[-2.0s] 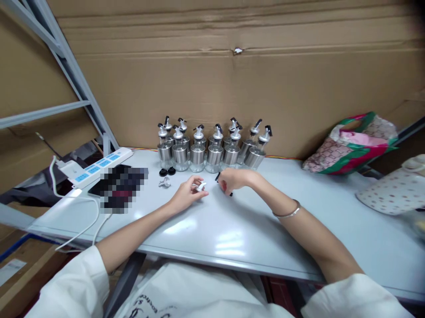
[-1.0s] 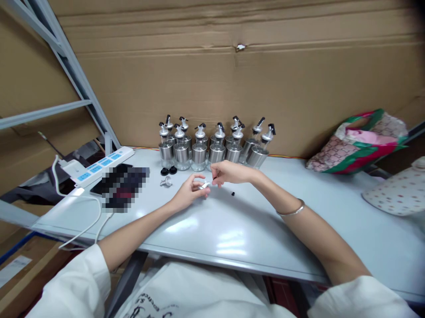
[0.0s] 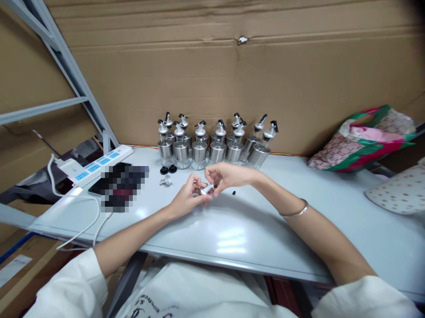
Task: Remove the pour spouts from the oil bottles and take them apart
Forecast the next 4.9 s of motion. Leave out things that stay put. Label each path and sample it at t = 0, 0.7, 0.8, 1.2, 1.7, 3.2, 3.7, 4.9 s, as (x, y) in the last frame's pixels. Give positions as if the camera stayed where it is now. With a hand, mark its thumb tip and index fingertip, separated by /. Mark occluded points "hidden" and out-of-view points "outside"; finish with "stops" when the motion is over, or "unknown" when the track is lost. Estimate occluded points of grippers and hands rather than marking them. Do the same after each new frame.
silver pour spout body: (208, 189) (210, 194) (208, 193) (209, 191) (204, 170) (219, 183) (215, 187) (213, 198)
black round spout stopper: (164, 170) (164, 170) (164, 170) (164, 170) (182, 165) (206, 184) (209, 190) (208, 200)
left hand: (213, 197)/(199, 188) (209, 195)/(204, 184) (188, 169)/(188, 168) (163, 172)/(166, 165) (183, 167)/(176, 165) (205, 190)/(200, 183) (210, 198)/(201, 190) (212, 210)/(203, 198)
right hand: (213, 200)/(212, 183) (219, 209)/(218, 188) (219, 207)/(219, 186) (217, 203)/(219, 184) (206, 170)/(211, 167) (226, 184)/(223, 183) (223, 188)/(221, 191) (222, 198)/(216, 203)

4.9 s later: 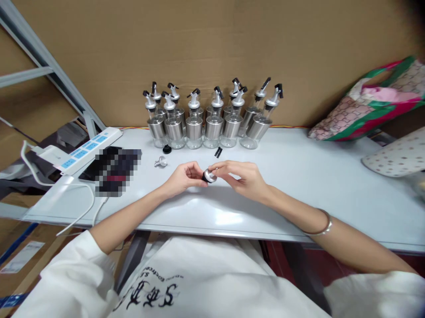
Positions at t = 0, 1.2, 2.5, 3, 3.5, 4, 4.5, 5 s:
left hand: (210, 187)/(200, 177) (213, 178)/(198, 174) (212, 178)/(204, 171) (214, 186)/(205, 176) (213, 191)/(204, 180) (208, 183)/(207, 172) (207, 180)/(208, 168) (214, 188)/(215, 170)
right hand: (220, 174)/(213, 180) (212, 171)/(210, 172) (211, 178)/(208, 172) (212, 187)/(214, 180) (212, 192)/(215, 187) (214, 183)/(214, 173) (212, 180)/(214, 171) (211, 182)/(215, 175)

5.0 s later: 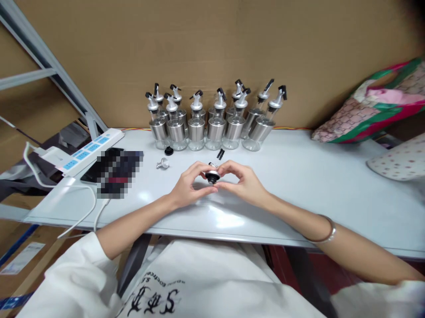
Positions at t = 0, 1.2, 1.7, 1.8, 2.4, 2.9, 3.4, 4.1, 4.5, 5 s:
silver pour spout body: (212, 170) (199, 169) (200, 170) (200, 172) (206, 180) (207, 183) stops
black round spout stopper: (212, 177) (195, 176) (197, 177) (196, 178) (200, 183) (200, 186) stops
thin black spout lever: (222, 155) (220, 178) (221, 186) (220, 186) (210, 182) (215, 182) stops
small black spout tip: hidden (203, 164) (204, 164) (204, 165) (212, 174) (214, 178) stops
left hand: (217, 190)/(218, 172) (201, 179)/(202, 164) (206, 176)/(204, 162) (208, 177)/(204, 162) (219, 191)/(212, 170) (217, 189)/(215, 173) (215, 186)/(213, 170) (214, 187)/(214, 171) (216, 191)/(214, 171) (220, 198)/(214, 171)
right hand: (214, 184)/(218, 177) (221, 175)/(215, 177) (221, 183)/(215, 186) (220, 184)/(215, 188) (216, 179)/(218, 182) (216, 179)/(222, 189) (216, 186)/(215, 183) stops

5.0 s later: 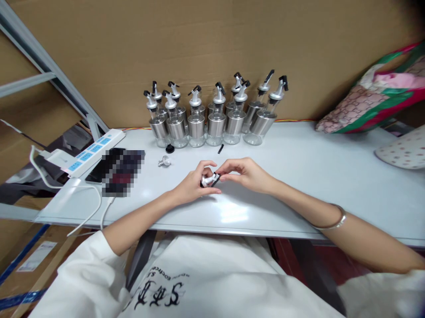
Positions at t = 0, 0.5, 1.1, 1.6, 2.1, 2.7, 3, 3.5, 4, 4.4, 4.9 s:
thin black spout lever: (216, 179) (218, 182) (217, 182) (218, 185) (218, 185) (215, 186) (214, 188) (217, 183) stops
left hand: (222, 194)/(216, 167) (223, 196)/(218, 170) (223, 197)/(209, 188) stops
right hand: (220, 180)/(216, 176) (220, 182)/(217, 177) (219, 184)/(216, 178) (219, 187)/(217, 182) (218, 187)/(218, 183) (218, 187)/(219, 183) (218, 188)/(218, 184) (219, 185)/(219, 180) (219, 186)/(217, 181) stops

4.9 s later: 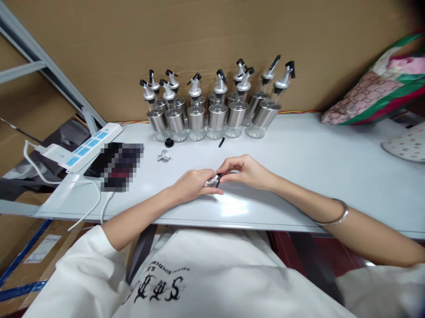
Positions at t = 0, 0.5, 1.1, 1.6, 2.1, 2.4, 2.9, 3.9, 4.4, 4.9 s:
silver pour spout body: (212, 180) (212, 184) (211, 179) (213, 181) (213, 181) (213, 180) (213, 182) (211, 176) (219, 167) (216, 163)
black round spout stopper: hidden hidden hidden hidden hidden hidden hidden (204, 175) (214, 171) (215, 169)
thin black spout lever: (218, 180) (218, 181) (218, 179) (219, 180) (218, 179) (218, 178) (219, 179) (220, 176) (226, 160) (218, 155)
left hand: (222, 193)/(210, 185) (221, 192)/(211, 188) (222, 192)/(210, 184) (223, 195)/(212, 185) (223, 194)/(212, 185) (224, 193)/(211, 185) (223, 192)/(211, 186) (221, 188)/(212, 164) (217, 178)/(220, 168) (211, 172)/(220, 164)
right hand: (219, 183)/(219, 177) (220, 187)/(220, 179) (219, 181)/(218, 176) (220, 183)/(220, 178) (217, 182)/(220, 178) (218, 182)/(219, 176) (223, 179)/(218, 177) (224, 173)/(220, 172) (226, 162)/(223, 162) (223, 167)/(222, 162)

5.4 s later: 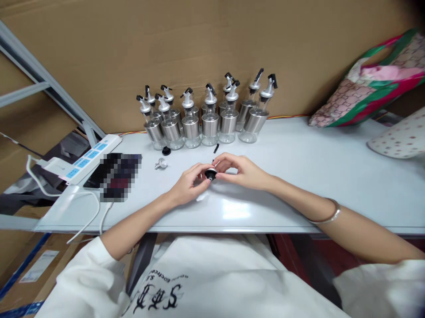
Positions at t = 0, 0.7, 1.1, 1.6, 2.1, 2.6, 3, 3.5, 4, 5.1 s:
thin black spout lever: (213, 163) (210, 165) (208, 166) (206, 169) hidden hidden hidden (207, 161) (208, 162) (209, 165)
left hand: (210, 180)/(214, 170) (210, 179)/(213, 173) (210, 185)/(210, 178) (207, 187)/(208, 183) (206, 173)/(208, 169) (206, 173)/(205, 173) (207, 177)/(209, 177) (203, 169)/(201, 173) (209, 177)/(209, 167) (210, 184)/(203, 175)
right hand: (216, 177)/(213, 169) (215, 178)/(211, 170) (216, 183)/(211, 175) (214, 186)/(214, 181) (213, 182)/(212, 171) (215, 181)/(205, 175) (212, 186)/(206, 179) (215, 180)/(209, 168) (215, 176)/(211, 168) (219, 184)/(214, 180)

